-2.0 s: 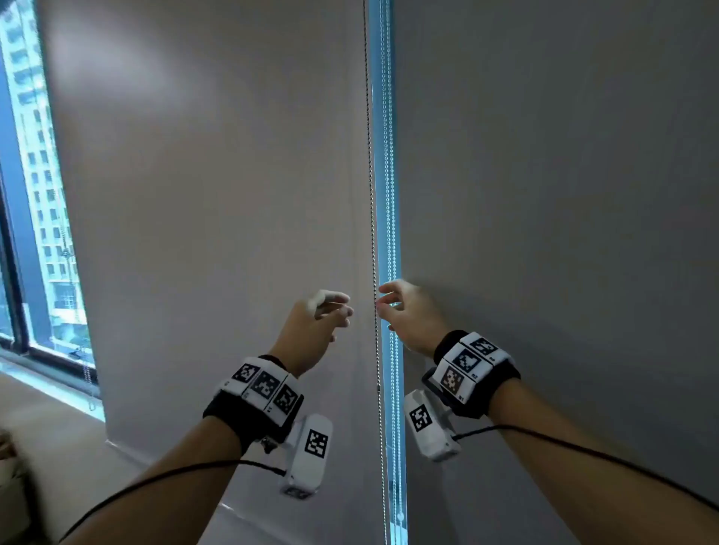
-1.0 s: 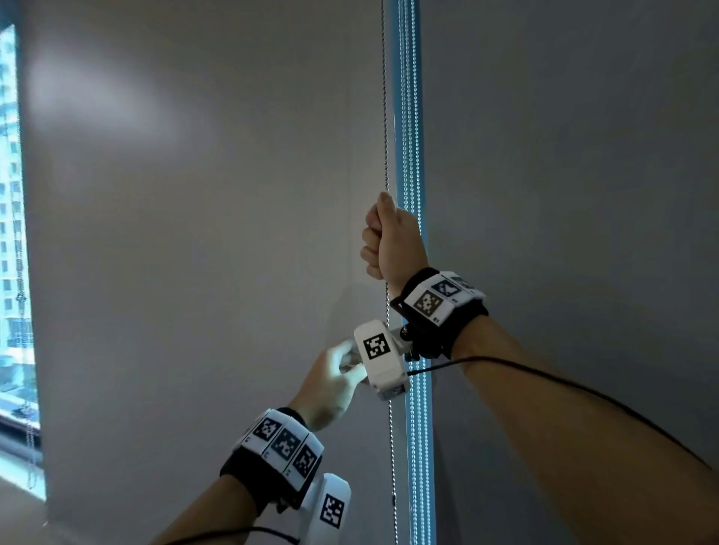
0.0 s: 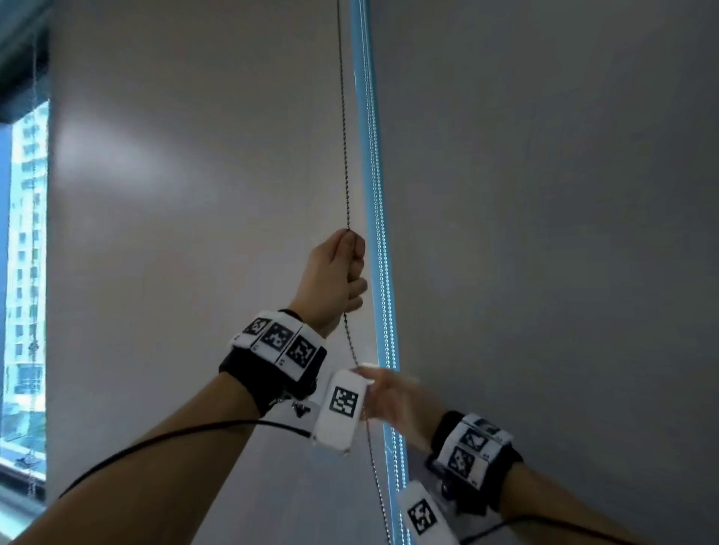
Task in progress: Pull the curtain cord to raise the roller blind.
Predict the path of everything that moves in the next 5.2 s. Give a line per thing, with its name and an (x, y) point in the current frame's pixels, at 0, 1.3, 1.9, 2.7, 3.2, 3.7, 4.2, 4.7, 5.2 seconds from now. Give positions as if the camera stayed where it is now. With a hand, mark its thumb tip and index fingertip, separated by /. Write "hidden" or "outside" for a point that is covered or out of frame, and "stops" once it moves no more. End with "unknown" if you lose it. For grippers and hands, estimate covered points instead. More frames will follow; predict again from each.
beaded blind cord loop: (348, 264) (345, 257) (352, 223) (360, 205) (355, 222) (378, 280) (353, 232) (346, 162) (335, 96)
gray roller blind: (202, 247) (206, 164) (200, 95) (191, 37) outside outside outside outside outside
left hand: (352, 236)/(359, 257) (350, 229)/(358, 252) (325, 179)/(359, 188) (371, 284)/(387, 296) (361, 172)/(370, 179) (389, 277)/(389, 308) (342, 183)/(370, 194) (354, 169)/(368, 188) (309, 111)/(343, 125)
right hand: (363, 382)/(338, 390) (365, 299)/(336, 307) (346, 228)/(340, 252) (355, 176)/(343, 192) (348, 351)/(353, 380) (395, 190)/(362, 192) (348, 231)/(348, 258) (364, 148)/(330, 157) (327, 97)/(322, 127)

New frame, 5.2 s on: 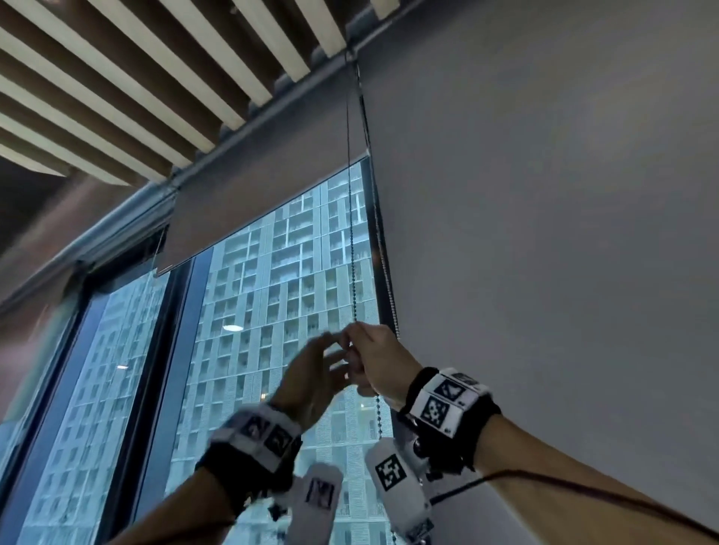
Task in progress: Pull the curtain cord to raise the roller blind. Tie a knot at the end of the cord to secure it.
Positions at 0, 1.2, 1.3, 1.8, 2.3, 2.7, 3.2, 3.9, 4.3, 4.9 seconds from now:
beaded blind cord loop: (355, 326) (349, 298) (348, 331) (328, 298) (320, 390) (326, 396) (331, 414) (356, 463) (367, 432) (346, 407)
gray roller blind: (270, 166) (263, 131) (260, 126) (248, 154) (248, 154) (248, 154) (248, 154) hidden hidden hidden
left hand: (337, 335)/(362, 341) (326, 252)/(351, 265) (345, 250)/(356, 261) (328, 276)/(345, 262) (322, 365)/(342, 371) (323, 371)/(343, 375) (333, 411)/(345, 422) (366, 452)/(342, 470) (349, 472)/(336, 507) (348, 394)/(378, 337)
right hand: (350, 323)/(346, 349) (353, 299)/(344, 320) (349, 341)/(346, 367) (357, 348)/(343, 366) (389, 380)/(406, 370) (372, 391)/(392, 375) (327, 369)/(315, 397) (357, 484)/(374, 495) (406, 387)/(421, 411) (349, 426)/(355, 457)

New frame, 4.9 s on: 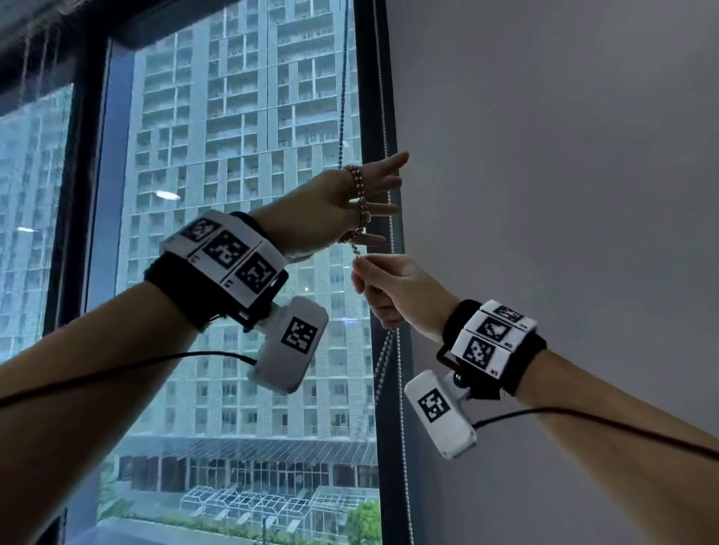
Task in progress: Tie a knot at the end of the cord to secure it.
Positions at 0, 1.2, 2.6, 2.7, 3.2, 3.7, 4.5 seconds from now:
beaded blind cord loop: (357, 238) (362, 251) (362, 260) (364, 260) (347, 278) (332, 296) (311, 294)
left hand: (362, 222)/(406, 157) (344, 256)/(369, 238) (352, 258)/(395, 233) (357, 259)/(409, 219) (335, 256)/(393, 218) (327, 267)/(380, 241) (315, 251)/(362, 243)
right hand: (357, 260)/(364, 290) (352, 245)/(378, 240) (364, 258)/(369, 269) (382, 234)/(373, 255) (371, 342)/(369, 358) (378, 364)/(354, 364) (307, 288)/(288, 292)

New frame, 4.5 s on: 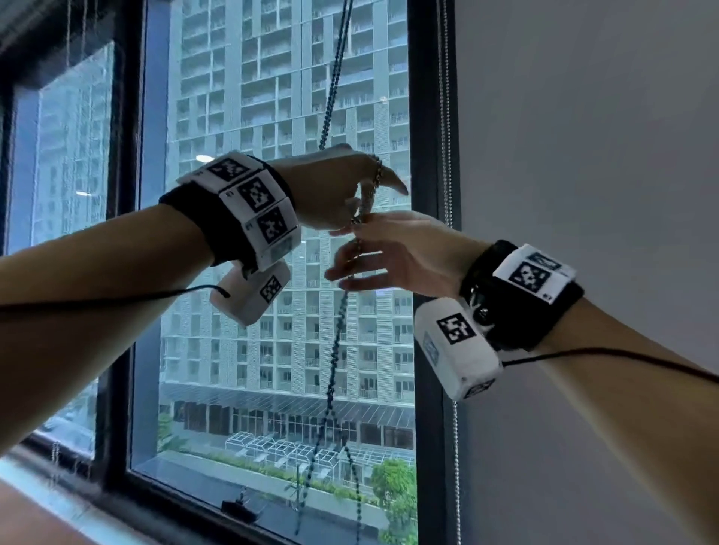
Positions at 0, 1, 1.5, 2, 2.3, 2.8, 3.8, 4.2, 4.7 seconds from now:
beaded blind cord loop: (357, 242) (364, 144) (391, 269) (383, 373) (383, 445) (342, 474) (368, 439) (365, 421) (355, 423)
left hand: (361, 194)/(414, 187) (302, 65)/(277, 101) (390, 281)/(418, 251) (405, 445)/(411, 423) (409, 544)/(393, 534) (409, 522)/outside (431, 475)/(435, 475) (414, 490)/(424, 429) (385, 497)/(416, 404)
right hand: (353, 233)/(333, 239) (438, 167)/(435, 185) (386, 253)/(398, 274) (399, 417)/(400, 444) (402, 532)/outside (442, 518)/outside (407, 536)/outside (427, 490)/(411, 493) (439, 493)/(445, 514)

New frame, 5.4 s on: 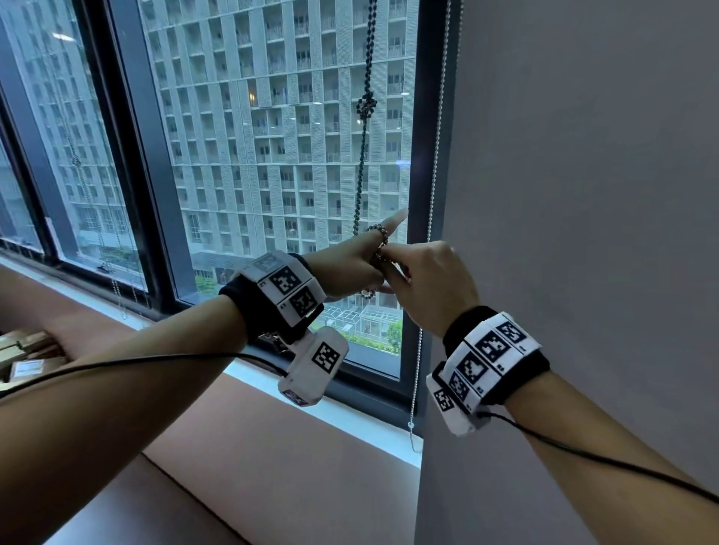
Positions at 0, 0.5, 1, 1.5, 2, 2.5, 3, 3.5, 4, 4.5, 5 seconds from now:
beaded blind cord loop: (357, 225) (350, 224) (349, 224) (349, 222) (349, 210) (349, 206) (342, 208) (350, 214) (355, 219) (353, 220) (346, 223)
left hand: (379, 286)/(410, 215) (377, 270)/(399, 219) (372, 266)/(398, 225) (375, 267)/(396, 214) (377, 220)/(405, 238) (375, 219)/(403, 205) (375, 220)/(408, 214) (389, 223)/(407, 251) (403, 228)/(408, 260) (402, 231)/(417, 253) (400, 224)/(405, 271)
right hand: (380, 258)/(374, 262) (401, 256)/(394, 254) (410, 218)/(397, 236) (376, 267)/(374, 256) (364, 266)/(363, 260) (365, 254)/(373, 257) (363, 260)/(373, 261) (361, 259)/(368, 259) (385, 250)/(385, 269) (381, 252)/(369, 270) (384, 245)/(367, 265)

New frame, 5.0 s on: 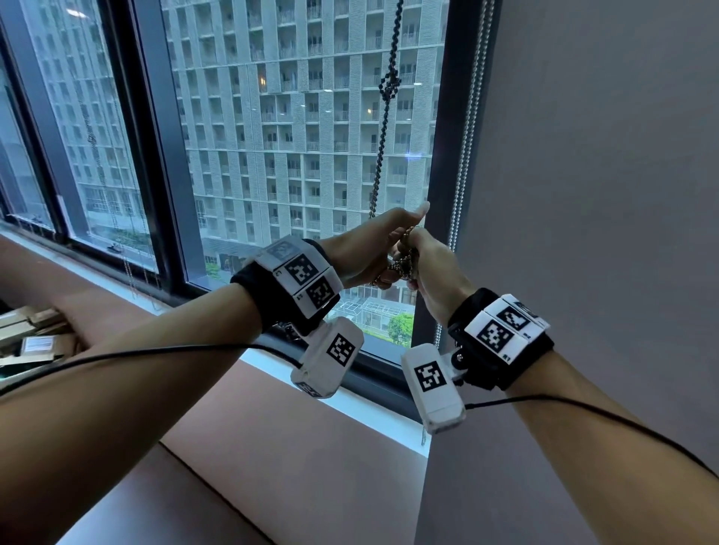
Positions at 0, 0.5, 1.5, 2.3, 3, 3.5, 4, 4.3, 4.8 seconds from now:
beaded blind cord loop: (373, 207) (365, 203) (362, 202) (342, 214) (321, 213) (349, 218) (334, 199) (341, 182) (347, 186)
left hand: (430, 210)/(429, 258) (418, 217)/(427, 231) (396, 216)/(415, 198) (397, 212)/(411, 210) (312, 186)/(351, 196) (332, 208)/(318, 227) (342, 199)/(362, 210) (333, 138)/(352, 183) (348, 118)/(367, 166)
right hand: (409, 231)/(393, 250) (428, 210)/(372, 246) (419, 231)/(410, 229) (379, 264)/(389, 292) (407, 271)/(421, 302) (440, 255)/(445, 283) (429, 272)/(436, 297) (419, 335)/(432, 360) (394, 359)/(411, 385)

